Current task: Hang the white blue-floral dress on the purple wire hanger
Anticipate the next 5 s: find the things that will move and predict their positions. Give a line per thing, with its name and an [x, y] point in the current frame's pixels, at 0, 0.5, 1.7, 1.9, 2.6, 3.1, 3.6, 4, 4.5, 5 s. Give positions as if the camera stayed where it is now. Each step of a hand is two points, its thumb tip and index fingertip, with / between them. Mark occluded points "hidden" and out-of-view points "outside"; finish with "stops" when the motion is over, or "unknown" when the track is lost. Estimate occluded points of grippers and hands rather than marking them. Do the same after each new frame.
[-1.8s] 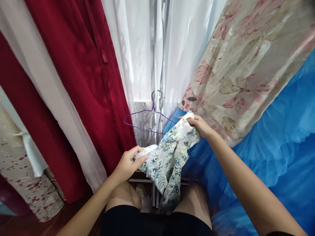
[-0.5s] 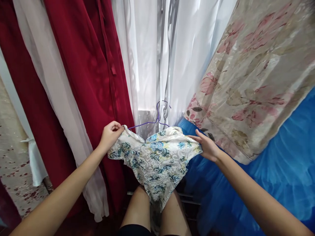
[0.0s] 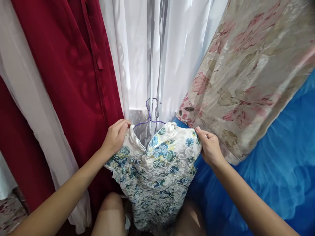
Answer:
white blue-floral dress: [157, 170] [152, 164] [121, 209] [151, 194] [155, 189] [150, 181] [155, 179] [150, 182] [150, 195] [156, 178]
purple wire hanger: [150, 123] [143, 117] [144, 160] [164, 137] [153, 134] [159, 165] stops
left hand: [129, 124]/[133, 127] [131, 123]/[126, 131] [162, 155]/[169, 152] unknown
right hand: [195, 127]/[193, 134] [192, 117]/[190, 129] [190, 174]/[182, 178] [204, 164]/[197, 166] [204, 150]/[203, 147] [157, 199]/[159, 210] [161, 206]/[165, 217] [163, 138]/[162, 142] [163, 145]/[166, 153] [163, 173]/[164, 180]

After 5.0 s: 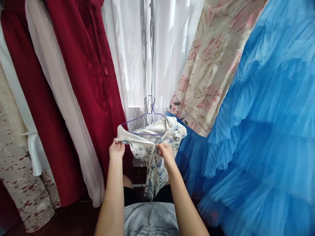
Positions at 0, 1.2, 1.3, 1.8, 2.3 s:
white blue-floral dress: [154, 149] [170, 179] [170, 181] [149, 162] [148, 153]
left hand: [116, 137]/[115, 140] [165, 171]/[167, 171] [162, 184]/[160, 181] [125, 152]/[127, 148] [124, 131]/[125, 130]
right hand: [158, 144]/[159, 149] [183, 148]/[177, 155] [189, 155]/[184, 161] [170, 137]/[168, 132] [163, 132]/[165, 135]

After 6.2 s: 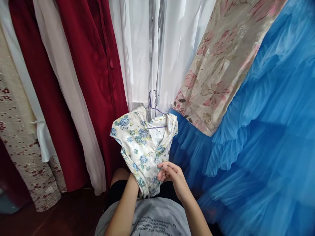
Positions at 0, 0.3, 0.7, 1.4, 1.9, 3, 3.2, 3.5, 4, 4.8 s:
white blue-floral dress: hidden [143, 144] [146, 142] [145, 145] [146, 144] [145, 142] [147, 141] [154, 150] [153, 171] [155, 144]

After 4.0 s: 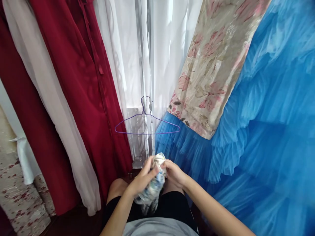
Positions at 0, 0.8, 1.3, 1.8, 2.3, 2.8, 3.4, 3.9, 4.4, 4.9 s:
white blue-floral dress: [153, 184] [153, 153] [151, 155] [142, 157] [148, 160] [151, 158] [92, 197] [151, 153] [149, 160] [145, 153]
purple wire hanger: [145, 119] [145, 119] [145, 119] [145, 119] [148, 117] [146, 112] [107, 141] [160, 110] [150, 117] [151, 116]
left hand: [158, 167]/[160, 160] [144, 158]/[144, 158] [115, 146]/[113, 144] [118, 116]/[111, 116] [129, 122]/[131, 118] [127, 121]/[127, 118] [125, 113]/[129, 130] [114, 126]/[127, 128] [128, 156]/[127, 152] [136, 159]/[133, 158]
right hand: [159, 166]/[157, 168] [163, 120]/[163, 120] [164, 123]/[162, 121] [165, 125]/[164, 128] [167, 108]/[167, 114] [169, 115]/[169, 112] [152, 144]/[148, 134] [185, 125]/[185, 129] [183, 128]/[183, 129] [149, 162]/[150, 167]

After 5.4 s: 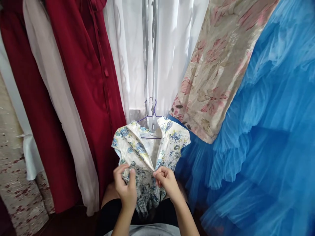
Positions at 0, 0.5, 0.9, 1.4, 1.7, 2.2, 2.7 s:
white blue-floral dress: [148, 161] [150, 153] [149, 151] [150, 147] [147, 144] [154, 152] [167, 181]
left hand: [134, 168]/[129, 165] [157, 180]/[156, 183] [155, 180]/[155, 181] [156, 124]/[156, 127] [118, 113]/[118, 118] [134, 145]/[134, 147] [162, 171]/[169, 166]
right hand: [153, 171]/[156, 176] [160, 157]/[160, 161] [157, 124]/[158, 126] [156, 127]/[158, 130] [151, 145]/[152, 149] [156, 165]/[156, 166] [163, 175]/[165, 179]

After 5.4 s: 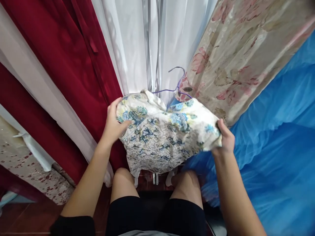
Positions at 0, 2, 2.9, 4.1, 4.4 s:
white blue-floral dress: [162, 132] [157, 154] [155, 149] [152, 147] [152, 147]
purple wire hanger: [176, 93] [154, 114] stops
left hand: [133, 117]/[124, 101] [137, 167]/[141, 169] [167, 174]/[171, 172] [155, 165]/[157, 165] [157, 160]/[160, 161]
right hand: [218, 122]/[206, 120] [177, 167]/[179, 175] [170, 171]/[173, 179] [162, 171]/[167, 179] [166, 176]/[173, 185]

